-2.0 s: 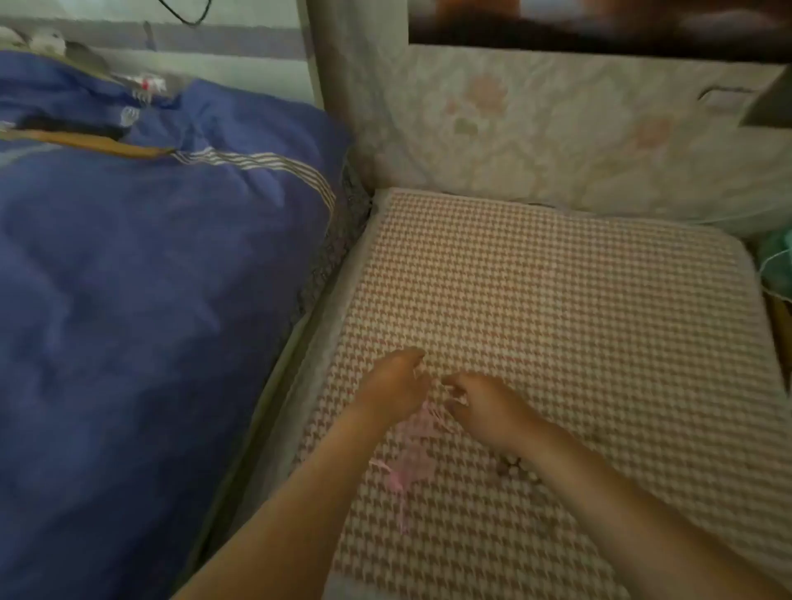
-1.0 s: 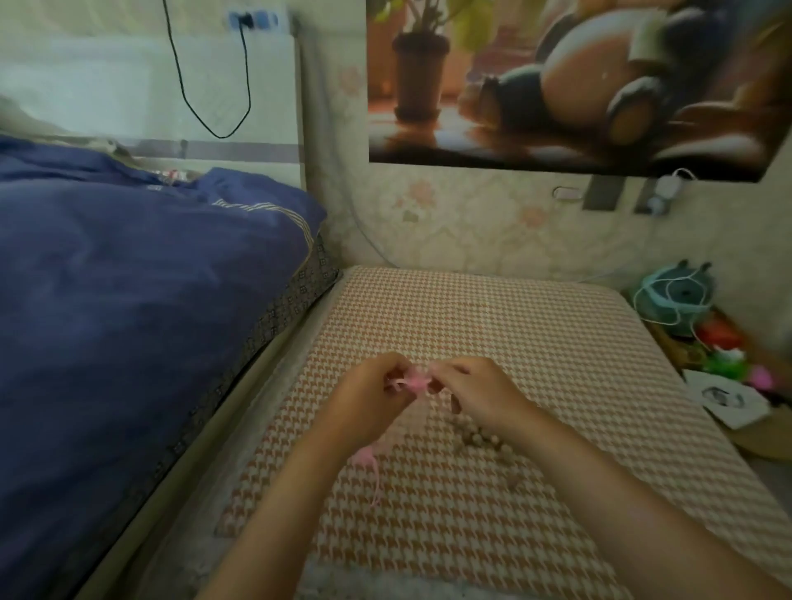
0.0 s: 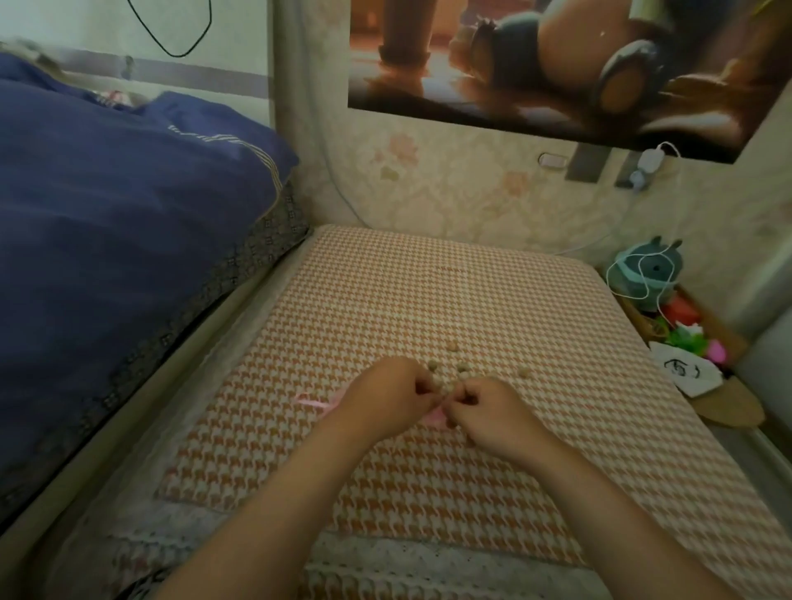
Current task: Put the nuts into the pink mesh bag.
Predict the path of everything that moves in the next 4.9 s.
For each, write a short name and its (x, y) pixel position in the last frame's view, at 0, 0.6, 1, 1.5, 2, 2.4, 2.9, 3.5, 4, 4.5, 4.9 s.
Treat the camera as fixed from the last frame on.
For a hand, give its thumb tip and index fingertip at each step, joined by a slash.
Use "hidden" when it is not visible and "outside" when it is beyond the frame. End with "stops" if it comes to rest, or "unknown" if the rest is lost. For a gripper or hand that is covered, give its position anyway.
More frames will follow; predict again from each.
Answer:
pink mesh drawstring bag: (433, 418) (421, 415) (427, 413) (439, 436) (436, 444) (412, 421) (348, 367) (353, 380) (347, 373) stops
pink mesh drawstring bag: (343, 413) (343, 413) (343, 413) (343, 413) (343, 413) (343, 413) (343, 413) (345, 407) (347, 402) (393, 408) (421, 417)
left hand: (440, 395)/(428, 406) (415, 389)/(427, 381) (412, 385)/(434, 398) (442, 414)/(439, 416) (441, 414)/(434, 417) (410, 404)/(393, 404) (332, 366)/(334, 340) (352, 423)/(341, 371) (312, 400)/(319, 396) (399, 389)/(386, 382) (427, 407)/(418, 392)
right hand: (448, 402)/(448, 419) (441, 403)/(444, 396) (449, 411)/(432, 402) (438, 417)/(444, 411) (442, 430)/(450, 434) (425, 409)/(429, 413) (377, 355)/(376, 341) (379, 358)/(370, 344) (375, 389)/(355, 377) (387, 398)/(382, 396) (434, 394)/(421, 367)

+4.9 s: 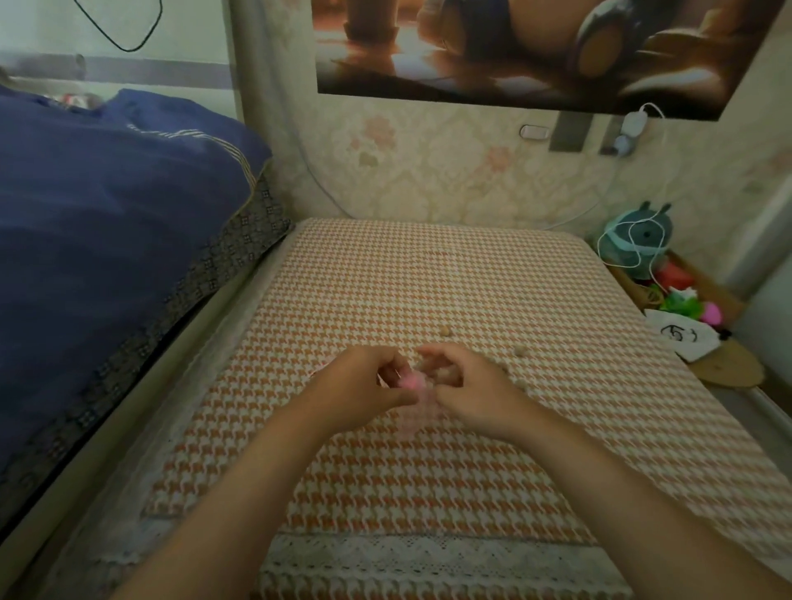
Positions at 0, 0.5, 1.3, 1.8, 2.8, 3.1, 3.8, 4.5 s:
pink mesh drawstring bag: (417, 406) (411, 420) (413, 424) (418, 421) (409, 434) (443, 438) (428, 446) (443, 417)
left hand: (422, 395)/(412, 381) (415, 401)/(410, 381) (408, 394)/(409, 389) (405, 386)/(407, 388) (415, 397)/(415, 399) (429, 402)/(424, 417) (427, 405)/(431, 414) (432, 390)/(437, 394)
right hand: (428, 382)/(413, 354) (415, 391)/(419, 389) (407, 398)/(408, 394) (416, 393)/(418, 392) (417, 418)/(419, 411) (436, 403)/(442, 404) (444, 434)/(452, 430) (441, 403)/(451, 419)

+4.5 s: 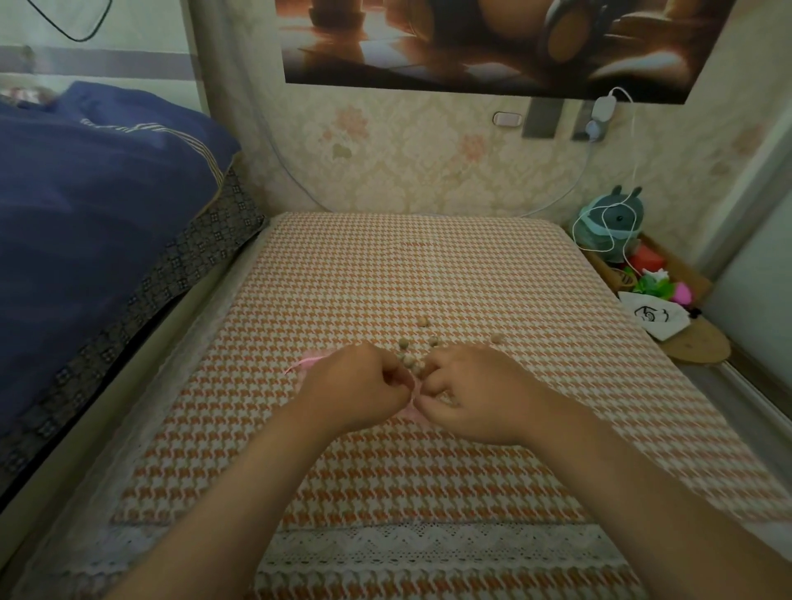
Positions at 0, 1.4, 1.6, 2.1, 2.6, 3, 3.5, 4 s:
pink mesh drawstring bag: (416, 407) (410, 398) (400, 399) (374, 392) (364, 395) (365, 400) (365, 403) (407, 431)
left hand: (405, 380)/(411, 384) (404, 376)/(418, 371) (397, 366)/(411, 365) (366, 355)/(372, 360) (353, 363)/(362, 365) (364, 365)/(372, 365) (353, 367)/(371, 374) (405, 397)/(409, 401)
right hand: (413, 393)/(425, 409) (404, 372)/(402, 365) (403, 356)/(405, 352) (383, 345)/(380, 350) (404, 378)/(388, 376) (361, 366)/(361, 360) (372, 387)/(375, 385) (419, 407)/(415, 408)

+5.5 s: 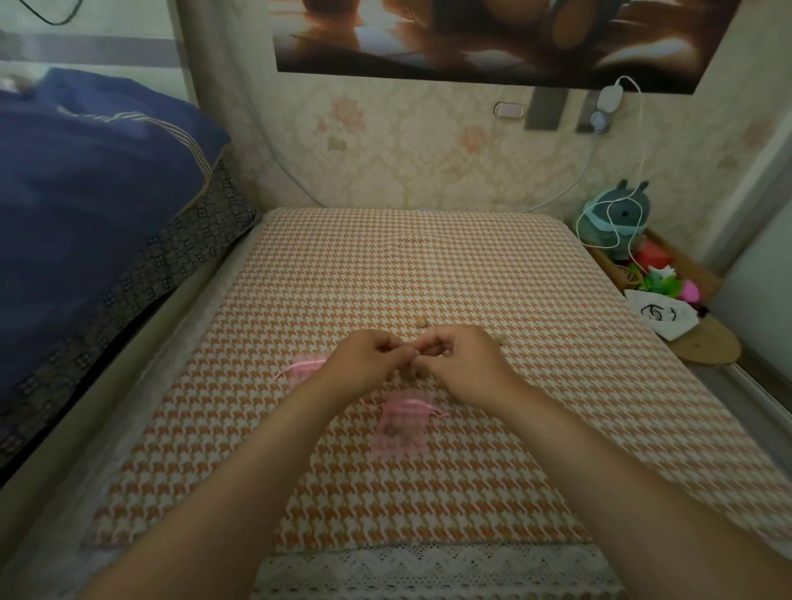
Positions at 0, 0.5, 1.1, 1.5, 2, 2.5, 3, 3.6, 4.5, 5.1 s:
pink mesh drawstring bag: (402, 426) (402, 426) (398, 432) (413, 425) (412, 429) (412, 429) (414, 430) (407, 401) stops
left hand: (412, 348)/(414, 360) (399, 389)/(403, 377) (404, 387)/(404, 391) (407, 385)/(414, 380) (445, 379)/(448, 379) (444, 370)/(440, 364) (424, 394)/(431, 388) (412, 368)/(406, 384) (398, 375)/(413, 361) (401, 361)/(414, 359)
right hand: (411, 361)/(406, 352) (412, 380)/(415, 374) (406, 384)/(409, 397) (432, 382)/(423, 376) (464, 391)/(460, 384) (446, 378)/(440, 364) (434, 365)/(431, 359) (419, 360)/(414, 355) (459, 381)/(448, 375) (409, 345)/(405, 337)

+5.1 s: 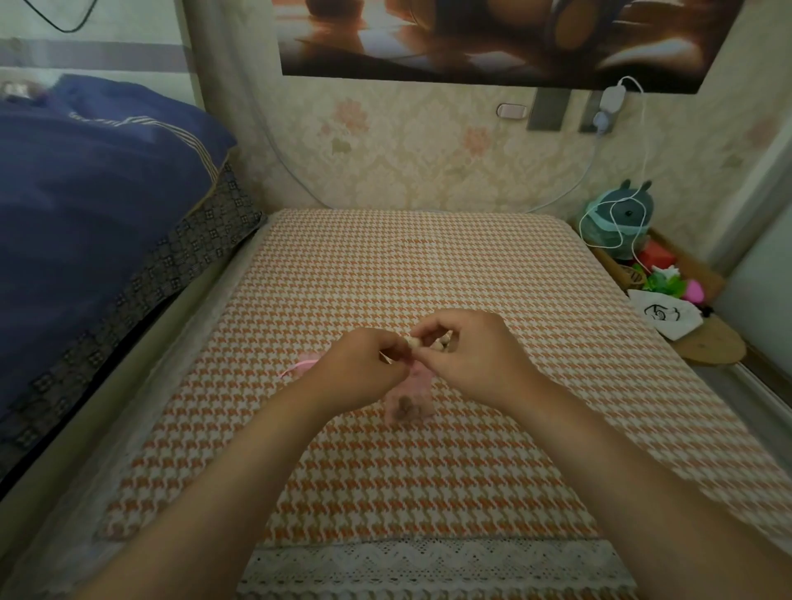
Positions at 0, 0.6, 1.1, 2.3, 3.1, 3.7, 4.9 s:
pink mesh drawstring bag: (410, 395) (392, 387) (360, 380) (357, 392) (376, 390) (390, 401) (374, 391)
left hand: (404, 360)/(417, 358) (387, 355)/(397, 348) (350, 350)/(360, 361) (361, 368)/(375, 358) (379, 349)/(392, 345) (389, 373)/(404, 365) (373, 379)/(384, 378)
right hand: (412, 344)/(409, 335) (411, 367)/(402, 370) (406, 342)/(393, 336) (358, 367)/(357, 360) (379, 367)/(386, 364) (392, 369)/(392, 370) (380, 348)/(376, 341)

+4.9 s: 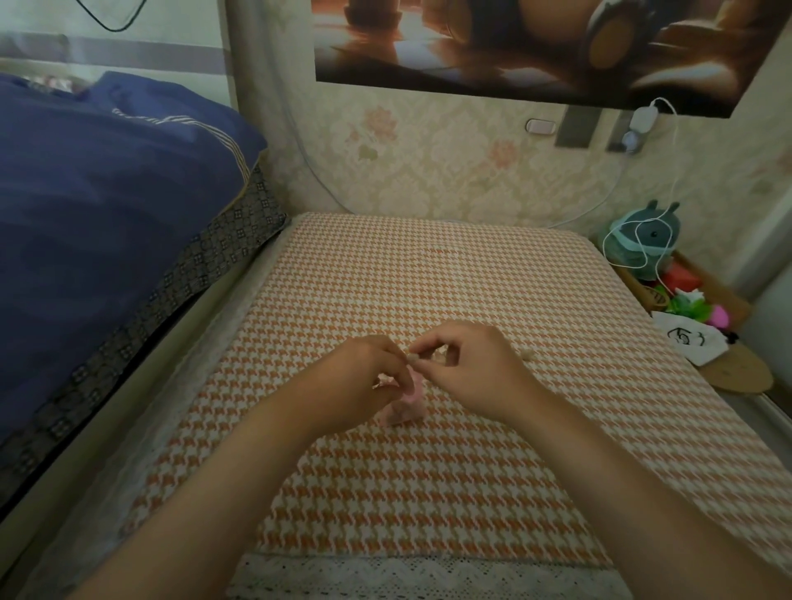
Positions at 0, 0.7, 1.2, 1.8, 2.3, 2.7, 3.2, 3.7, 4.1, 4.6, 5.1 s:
pink mesh drawstring bag: (403, 401) (405, 398) (405, 399) (404, 404) (424, 402) (428, 404) (426, 405) (423, 412) (427, 402) stops
left hand: (403, 389)/(414, 389) (404, 388)/(412, 389) (403, 385)/(410, 386) (398, 378)/(404, 382) (427, 363)/(435, 369) (413, 372)/(432, 366) (418, 376)/(432, 370) (422, 377)/(437, 371) (418, 372)/(427, 364) stops
right hand: (412, 358)/(408, 351) (438, 374)/(428, 367) (406, 341)/(411, 334) (417, 377)/(405, 376) (439, 384)/(430, 385) (459, 366)/(443, 355) (434, 366)/(425, 365) (422, 375)/(414, 368) (449, 346)/(436, 331) (440, 367)/(427, 358) (433, 326)/(430, 319)

